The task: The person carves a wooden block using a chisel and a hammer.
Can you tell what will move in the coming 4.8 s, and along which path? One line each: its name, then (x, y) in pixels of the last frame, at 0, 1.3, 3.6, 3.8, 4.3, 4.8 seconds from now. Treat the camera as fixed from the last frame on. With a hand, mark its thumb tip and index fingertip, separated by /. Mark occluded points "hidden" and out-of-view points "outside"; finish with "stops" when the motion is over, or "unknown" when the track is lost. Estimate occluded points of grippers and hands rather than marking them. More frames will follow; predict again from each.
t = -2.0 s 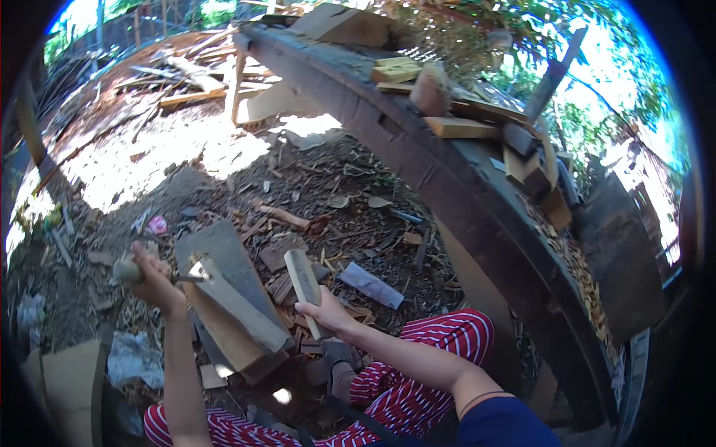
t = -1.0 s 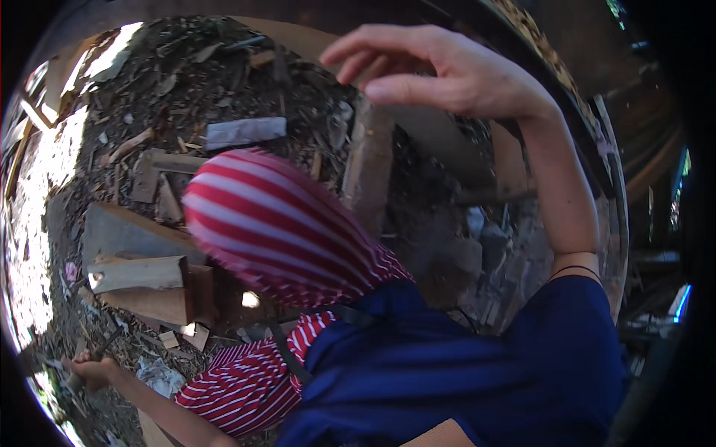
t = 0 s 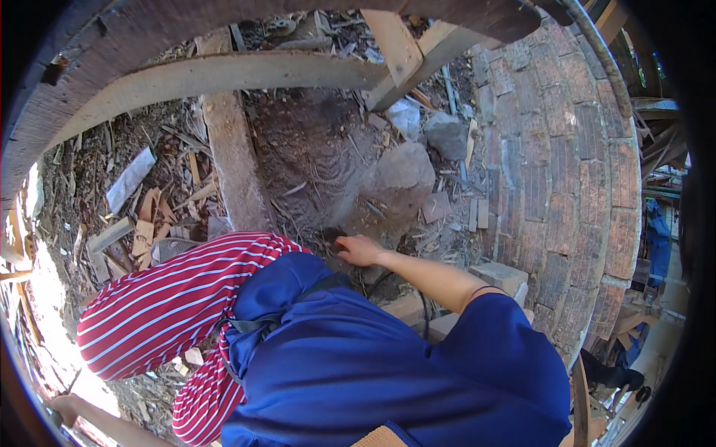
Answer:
chisel with pale wooden handle: (60, 411) (56, 376) (123, 413) (138, 422) (144, 420) (121, 424)
flat bluish-white strip: (131, 180) (131, 180) (131, 180) (131, 180) (106, 199) hidden
left hand: (51, 390)/(62, 397) (39, 355)/(51, 366) (107, 419)/(118, 419) (121, 425)/(133, 426) (129, 424)/(138, 424) (104, 431)/(115, 430)
right hand: (341, 254)/(338, 246) (463, 213)/(465, 217) (184, 182)/(180, 180) (170, 165)/(153, 156) (125, 170)/(112, 170) unknown

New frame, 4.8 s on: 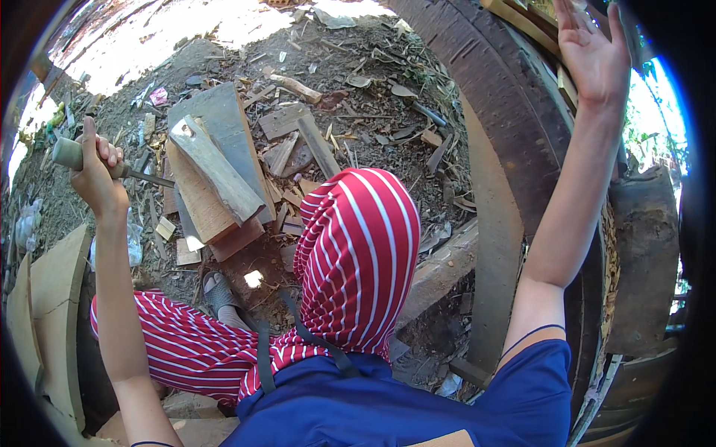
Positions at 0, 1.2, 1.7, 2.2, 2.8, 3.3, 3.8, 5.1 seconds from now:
chisel with pale wooden handle: (106, 165) (103, 207) (101, 201) (103, 175) (187, 209) (198, 216) (190, 237) (101, 177)
long grey wooden block with mortise hole: (216, 169) (216, 169) (216, 169) (216, 169) (216, 164) (216, 165) (214, 193) (198, 214)
tan wooden plank: (198, 196) (198, 196) (198, 196) (198, 196) (200, 186) (205, 180) (204, 198) (179, 191)
left hand: (92, 120)/(95, 146) (83, 185)/(93, 198) (89, 176)/(100, 190) (104, 141)/(107, 157) (198, 190)/(199, 201) (206, 199)/(210, 206) (199, 219)/(204, 228) (80, 146)/(100, 159)

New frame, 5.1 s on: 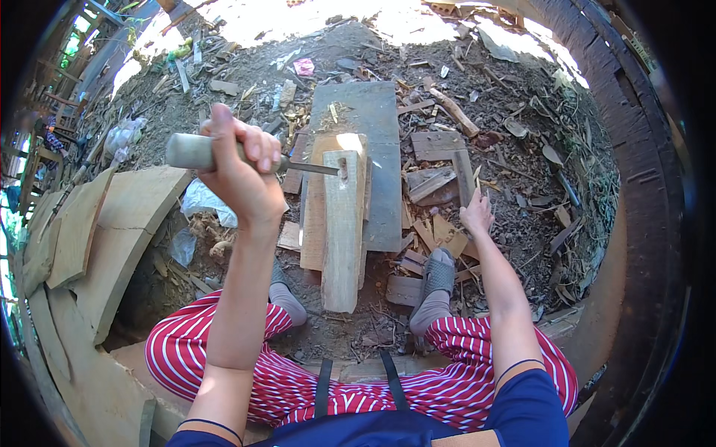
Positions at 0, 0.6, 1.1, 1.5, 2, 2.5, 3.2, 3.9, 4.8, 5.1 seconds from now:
chisel with pale wooden handle: (241, 158) (284, 175) (303, 218) (358, 213) (348, 223) (338, 234) (323, 217) (331, 244) (277, 233) (244, 194)
wooden stick mallet: (463, 179) (471, 186) (477, 199) (301, 153) (104, 395) (223, 392) (258, 344) (351, 246) (436, 248) (436, 235)
long grey wooden block with mortise hole: (342, 229) (342, 229) (342, 229) (342, 229) (342, 229) (342, 229) (342, 229) (347, 188) (373, 209) (373, 210)
left hand: (218, 110)/(244, 135) (275, 132)/(286, 147) (321, 192)/(312, 189) (390, 189)/(373, 204) (377, 199)/(363, 218) (365, 225)/(356, 237) (336, 204)/(334, 219) (360, 216)/(353, 230) (298, 201)/(298, 216) (243, 158)/(251, 183)
right hand: (465, 209)/(481, 195) (464, 202)/(474, 201) (486, 173)/(464, 175) (392, 162)/(411, 126) (412, 304)/(375, 296) (384, 324)/(373, 309) (387, 301)/(379, 270) (359, 270)/(398, 253) (447, 227)/(451, 228) (453, 226)/(455, 225)

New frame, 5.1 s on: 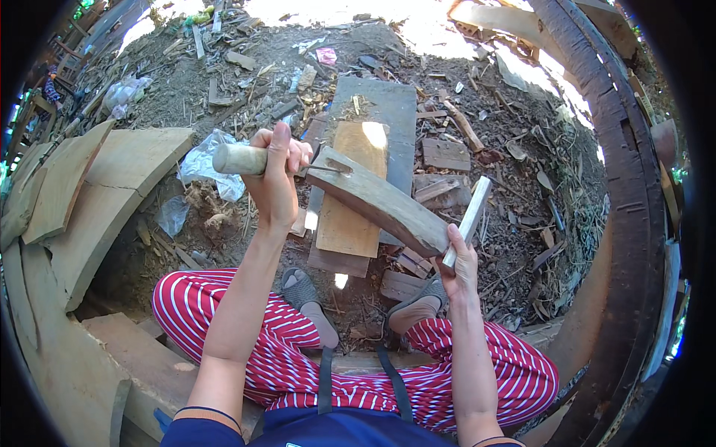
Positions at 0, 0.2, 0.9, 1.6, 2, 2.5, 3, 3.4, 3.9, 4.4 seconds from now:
chisel with pale wooden handle: (274, 162) (284, 141) (291, 214) (341, 219) (331, 205) (315, 109) (346, 81) (352, 114) (293, 233) (331, 239)
wooden stick mallet: (467, 223) (469, 217) (443, 220) (472, 233) (472, 228) (482, 237) (513, 234) (506, 229) (497, 225) (492, 223)
long grey wooden block with mortise hole: (380, 202) (379, 204) (367, 193) (430, 190) (428, 191) (439, 192) (476, 175) (463, 170) (443, 169) (434, 171)
tan wooden plank: (349, 212) (349, 212) (349, 212) (349, 212) (363, 179) (353, 100) (372, 105) (376, 131) (379, 110) (379, 110)
dark brown notched wooden block: (339, 261) (339, 261) (339, 261) (339, 261) (339, 261) (339, 261) (339, 261) (339, 261) (346, 205) (373, 199)
left hand: (281, 125)/(281, 153) (302, 102)/(294, 135) (321, 219)/(299, 192) (379, 219)/(338, 165) (362, 213)/(323, 155) (343, 128)/(322, 73) (373, 102)/(369, 72) (380, 120)/(376, 102) (316, 238)/(304, 239) (359, 239)/(333, 228)
right hand: (453, 227)/(452, 227) (455, 220)/(454, 222) (436, 224)/(432, 227) (453, 237)/(455, 235) (449, 234)/(448, 234) (461, 239)/(459, 239) (497, 235)/(495, 239) (490, 230)/(488, 235) (480, 230)/(477, 231) (469, 233)/(470, 230)

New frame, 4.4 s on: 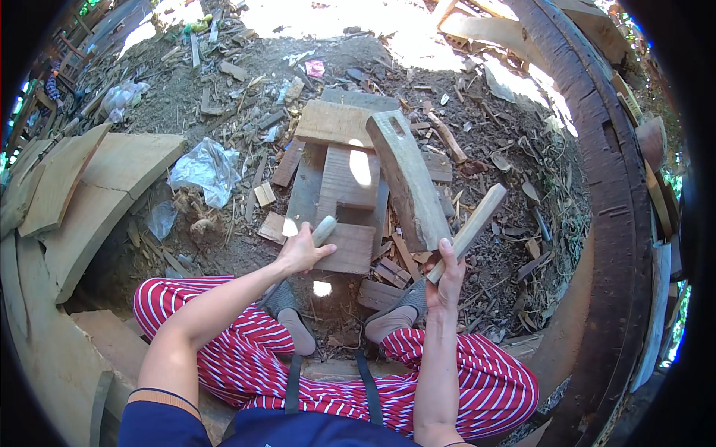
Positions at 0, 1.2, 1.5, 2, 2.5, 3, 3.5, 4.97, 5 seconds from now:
chisel with pale wooden handle: (308, 248) (343, 106) (361, 110) (420, 155) (425, 182) (424, 166) (419, 150) (324, 111) (325, 110)
wooden stick mallet: (467, 232) (444, 128) (448, 148) (463, 167) (478, 179) (496, 180) (522, 167) (391, 223) (390, 224)
long grey wooden block with mortise hole: (407, 181) (368, 206) (368, 206) (368, 206) (368, 206) (368, 206) (368, 206) (360, 198) (359, 199)
left hand: (335, 248)/(310, 238) (368, 86)/(364, 85) (387, 95)/(380, 98) (435, 165)/(432, 151) (440, 192)/(446, 176) (449, 178)/(446, 163) (444, 149)/(439, 145) (329, 77)/(329, 97) (331, 75)/(331, 95)
right hand: (442, 243)/(445, 240) (430, 166)/(446, 155) (450, 193)/(458, 167) (458, 204)/(461, 188) (471, 217)/(478, 200) (485, 219)/(495, 198) (474, 199)/(491, 188) (364, 256)/(395, 247) (363, 256)/(395, 247)

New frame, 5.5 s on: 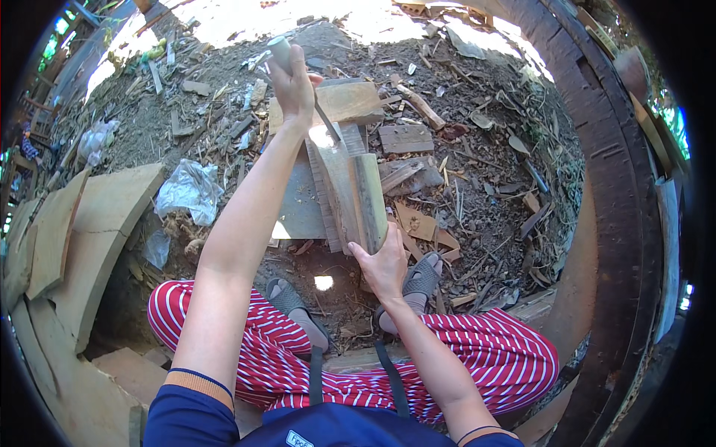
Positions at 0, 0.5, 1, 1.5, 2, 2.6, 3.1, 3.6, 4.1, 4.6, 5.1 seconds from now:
chisel with pale wooden handle: (300, 85) (289, 87) (308, 84) (319, 80) (266, 134) (309, 141) (293, 207) (317, 216) (322, 224) (276, 179) (377, 226)
wooden stick mallet: (370, 205) (366, 207) (389, 177) (346, 23) (383, 171) (389, 200) (423, 128) (375, 149) (373, 105) (380, 125) (439, 174)
long grey wooden block with mortise hole: (340, 188) (335, 188) (340, 191) (340, 191) (340, 191) (343, 190) (345, 166) (349, 172) (341, 146) (330, 141) (330, 141)
left hand: (293, 46)/(292, 56) (286, 47)/(280, 57) (307, 45)/(308, 59) (339, 58)/(338, 72) (243, 113)/(253, 121) (313, 159)/(331, 140) (326, 211)/(296, 194) (334, 210)/(318, 210) (342, 213)/(338, 210) (292, 146)/(292, 165) (412, 229)/(392, 225)
right hand: (354, 245)/(383, 225) (353, 249)/(382, 228) (369, 214)/(391, 199) (347, 66)/(374, 49) (372, 211)/(395, 196) (378, 238)/(402, 212) (406, 162)/(430, 146) (360, 178)/(380, 163) (351, 136)/(372, 121) (364, 157)/(387, 142) (411, 202)/(431, 194)

